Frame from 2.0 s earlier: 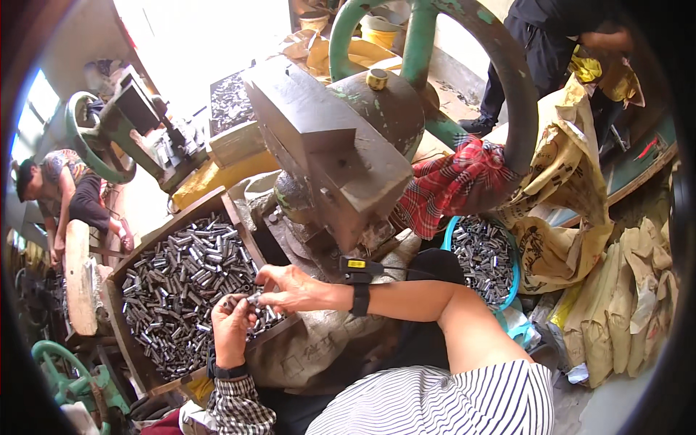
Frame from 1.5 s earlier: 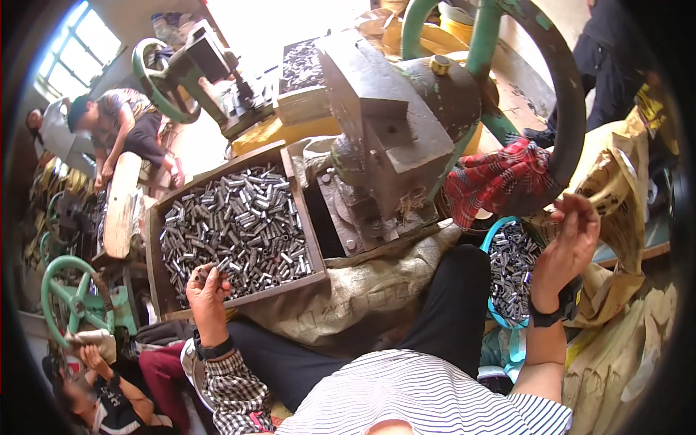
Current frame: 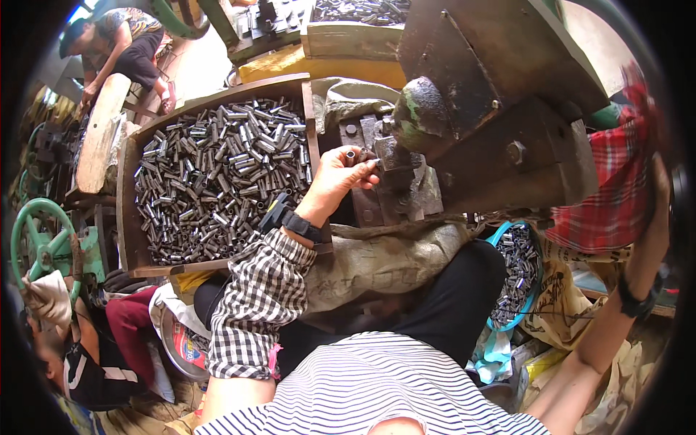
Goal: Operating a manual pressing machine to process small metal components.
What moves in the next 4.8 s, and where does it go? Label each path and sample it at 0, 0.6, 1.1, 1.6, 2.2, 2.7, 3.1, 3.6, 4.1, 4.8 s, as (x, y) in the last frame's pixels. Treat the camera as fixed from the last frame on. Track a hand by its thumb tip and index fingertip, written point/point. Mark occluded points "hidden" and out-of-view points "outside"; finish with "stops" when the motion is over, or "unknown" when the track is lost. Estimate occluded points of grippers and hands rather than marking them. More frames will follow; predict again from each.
green press handwheel with red plaid cloth: (622, 141) (626, 148) (615, 149) (623, 153) (614, 151) (624, 168) (615, 154) (602, 127) (586, 99) (586, 99)
first handful of small metal tubes: (360, 159) (346, 164) (358, 162) (342, 164) (370, 164) (374, 160) hidden hidden hidden hidden
left hand: (373, 162)/(371, 162) (360, 175)/(356, 168) (363, 166)/(364, 159) (355, 170)/(353, 169) (367, 164)/(370, 159) (376, 162)/(373, 160) (281, 200)/(280, 194) (285, 229)/(275, 222) (282, 227)/(275, 222) (270, 221)/(266, 213)
right hand: (655, 167)/(654, 141) (637, 187)/(654, 154) (619, 196)/(633, 171) (637, 218)/(655, 188) (648, 163)/(651, 128) (583, 233)/(599, 213) (639, 222)/(653, 207) (315, 216)/(314, 214) (300, 224)/(302, 216) (302, 228)/(300, 220)

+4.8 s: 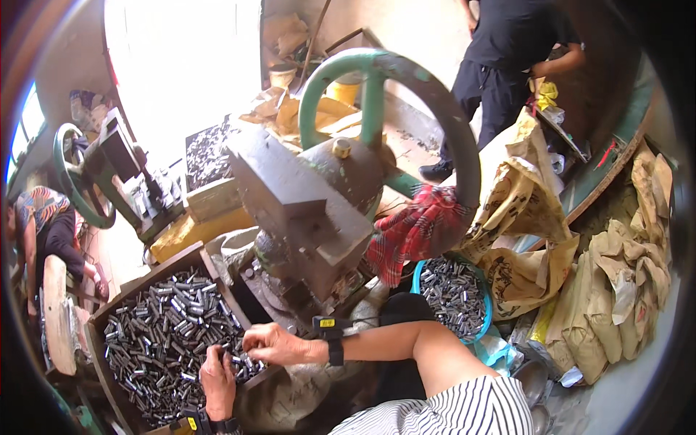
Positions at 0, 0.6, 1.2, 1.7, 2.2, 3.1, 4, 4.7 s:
second handful of small metal tubes: hidden (249, 341) (249, 340) (253, 345) (249, 359) hidden (234, 337) (238, 339)
left hand: (229, 358)/(223, 353) (240, 348)/(244, 340) (243, 347)/(244, 339) (253, 353)/(253, 346) (251, 363)/(248, 349) (235, 354)/(231, 343) (235, 338)/(227, 336) (236, 341)/(241, 334)
right hand: (252, 353)/(248, 348) (256, 332)/(256, 330) (256, 330)/(257, 327) (258, 337)/(258, 332) (247, 351)/(246, 345) (253, 334)/(253, 327) (253, 329)/(251, 327) (253, 326)/(254, 327)

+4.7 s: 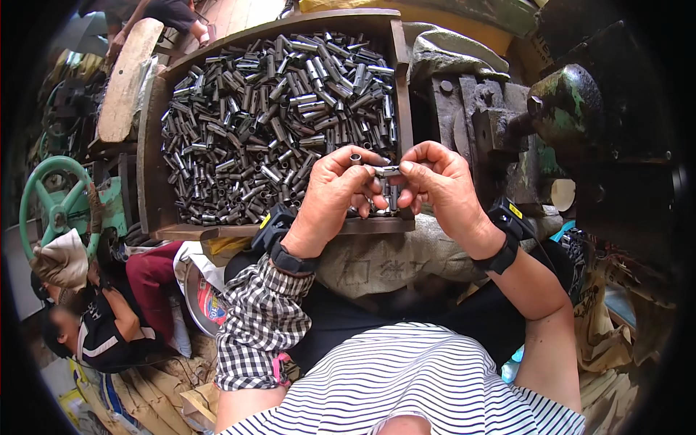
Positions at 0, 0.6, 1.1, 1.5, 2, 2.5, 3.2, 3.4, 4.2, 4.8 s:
second handful of small metal tubes: (372, 167) (377, 167) (392, 177) (377, 194) (350, 174) (334, 183) (344, 171) (347, 168) (362, 171) (364, 172)
left hand: (368, 168)/(380, 162) (370, 160)/(380, 162) (391, 186)/(388, 168) (384, 206)/(384, 162) (353, 187)/(358, 164) (332, 187)/(330, 177) (351, 184)/(343, 176) (357, 176)/(347, 167) (362, 170)/(368, 166) (373, 176)/(375, 172)
right hand: (408, 163)/(406, 163) (411, 160)/(409, 161) (411, 162)/(411, 163) (401, 184)/(403, 187) (373, 149)/(382, 150) (371, 114)/(370, 112) (399, 192)/(398, 167) (399, 182)/(397, 169) (403, 164)/(399, 171) (403, 167)/(401, 174)

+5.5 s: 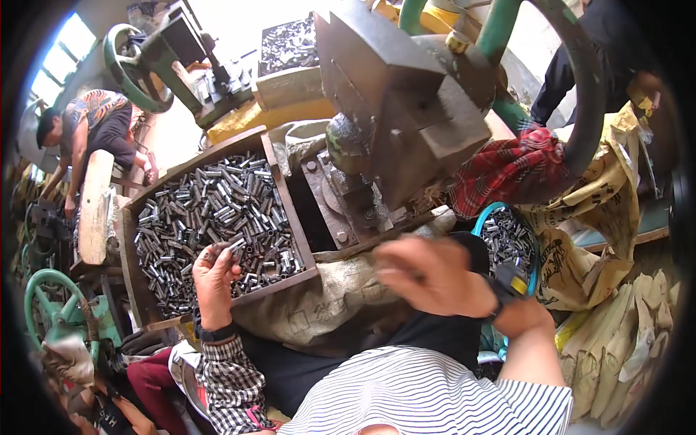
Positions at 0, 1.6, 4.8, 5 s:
green press handwheel with red plaid cloth: (502, 82) (536, 86) (475, 133) hidden
second handful of small metal tubes: (225, 250) (323, 190) hidden hidden
left hand: (223, 252)/(224, 248) (332, 190)/(331, 192) (258, 262)/(254, 251) (263, 260)/(262, 253)
right hand: (385, 273)/(389, 252) (585, 52)/(572, 50) (469, 246)/(495, 202) (305, 251)/(296, 243)

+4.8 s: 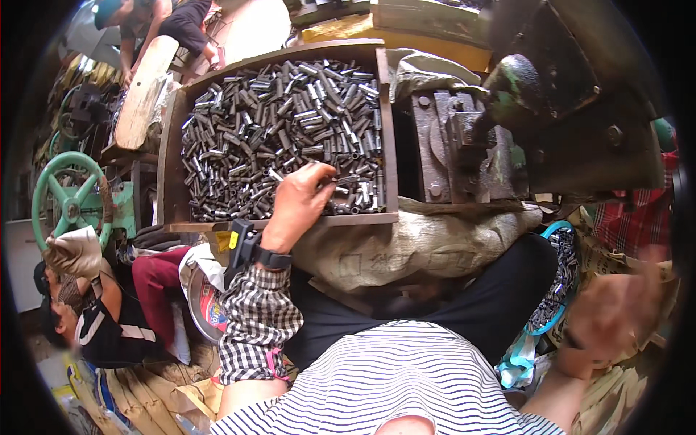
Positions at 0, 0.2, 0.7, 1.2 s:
left hand: (332, 185)/(332, 171) (339, 185)/(340, 176) (342, 195)/(340, 191) (340, 191)/(336, 183)
right hand: (600, 275)/(644, 251) (403, 193)/(397, 181) (360, 181)/(360, 177) (367, 178)/(369, 172)

